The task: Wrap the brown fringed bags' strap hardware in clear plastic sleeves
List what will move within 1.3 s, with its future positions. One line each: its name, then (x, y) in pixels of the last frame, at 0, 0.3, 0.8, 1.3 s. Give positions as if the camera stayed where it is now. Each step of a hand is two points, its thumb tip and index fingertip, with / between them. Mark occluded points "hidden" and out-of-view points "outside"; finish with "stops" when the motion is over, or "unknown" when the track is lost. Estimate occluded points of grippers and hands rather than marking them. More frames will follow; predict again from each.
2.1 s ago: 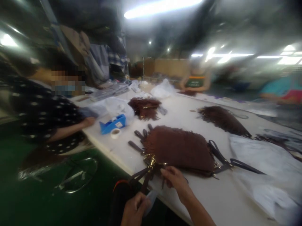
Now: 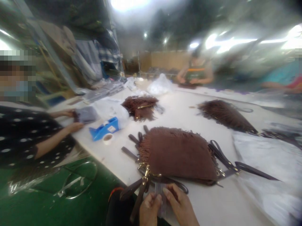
left hand: (161, 195)/(161, 195) (160, 191)/(161, 192) (157, 184)/(159, 180) (159, 179)/(160, 179)
right hand: (165, 190)/(163, 192) (164, 183)/(163, 190) (165, 179)/(162, 185) (162, 180)/(161, 185)

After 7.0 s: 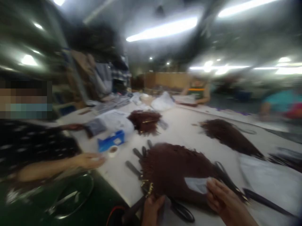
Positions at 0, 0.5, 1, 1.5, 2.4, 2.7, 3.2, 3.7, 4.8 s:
clear plastic sleeve: (165, 209) (164, 211) (162, 212) (161, 214) (164, 213) (165, 212) (165, 216) (165, 215) (162, 212)
clear plastic sleeve: (197, 185) (112, 159) hidden hidden hidden hidden hidden hidden hidden
left hand: (158, 192)/(154, 186) (107, 150)/(107, 151) (146, 179)/(149, 180) (158, 197)/(160, 197) (162, 198)/(162, 203) (161, 199)/(162, 203) (161, 202)/(161, 202) (161, 200)/(161, 203) (160, 199)/(160, 203)
right hand: (202, 181)/(206, 188) (113, 154)/(118, 160) (134, 166)/(134, 176) (168, 206)/(168, 207) (167, 203)/(164, 204) (168, 205)/(164, 205) (169, 205)/(165, 206) (167, 204)/(165, 205) (163, 200)/(163, 202)

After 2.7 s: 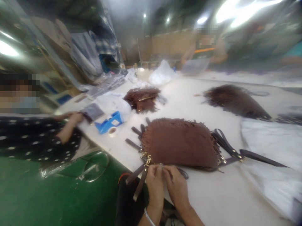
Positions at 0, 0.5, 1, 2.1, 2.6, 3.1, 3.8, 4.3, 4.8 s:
right hand: (166, 171)/(163, 170) (166, 171)/(164, 171) (165, 170)/(163, 170) (161, 167)/(162, 168) (159, 165)/(162, 169) (159, 165)/(162, 169) (160, 165)/(163, 170) (162, 167)/(162, 172) (163, 167)/(162, 174)

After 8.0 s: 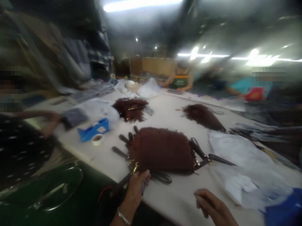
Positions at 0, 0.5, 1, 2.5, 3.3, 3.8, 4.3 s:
right hand: (190, 195)/(187, 197) (154, 175)/(150, 178) (151, 172)/(148, 176) (154, 173)/(147, 168) unknown

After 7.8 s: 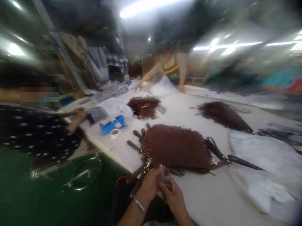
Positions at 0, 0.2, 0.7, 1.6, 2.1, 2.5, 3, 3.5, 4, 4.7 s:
left hand: (163, 167)/(165, 169) (161, 166)/(164, 168) (160, 172)/(163, 176) (162, 177)/(163, 179) (159, 176)/(162, 181) (160, 177)/(164, 182) (161, 180)/(164, 186) (159, 179)/(163, 186) (158, 180)/(161, 187) (151, 178)/(153, 183)
right hand: (161, 183)/(161, 182) (165, 191)/(164, 191) (167, 162)/(164, 158) (166, 162)/(164, 159) (166, 161)/(165, 159) (166, 162)/(164, 159) (167, 161)/(164, 159) (167, 162)/(164, 159) (167, 161)/(164, 159) (168, 166)/(165, 157)

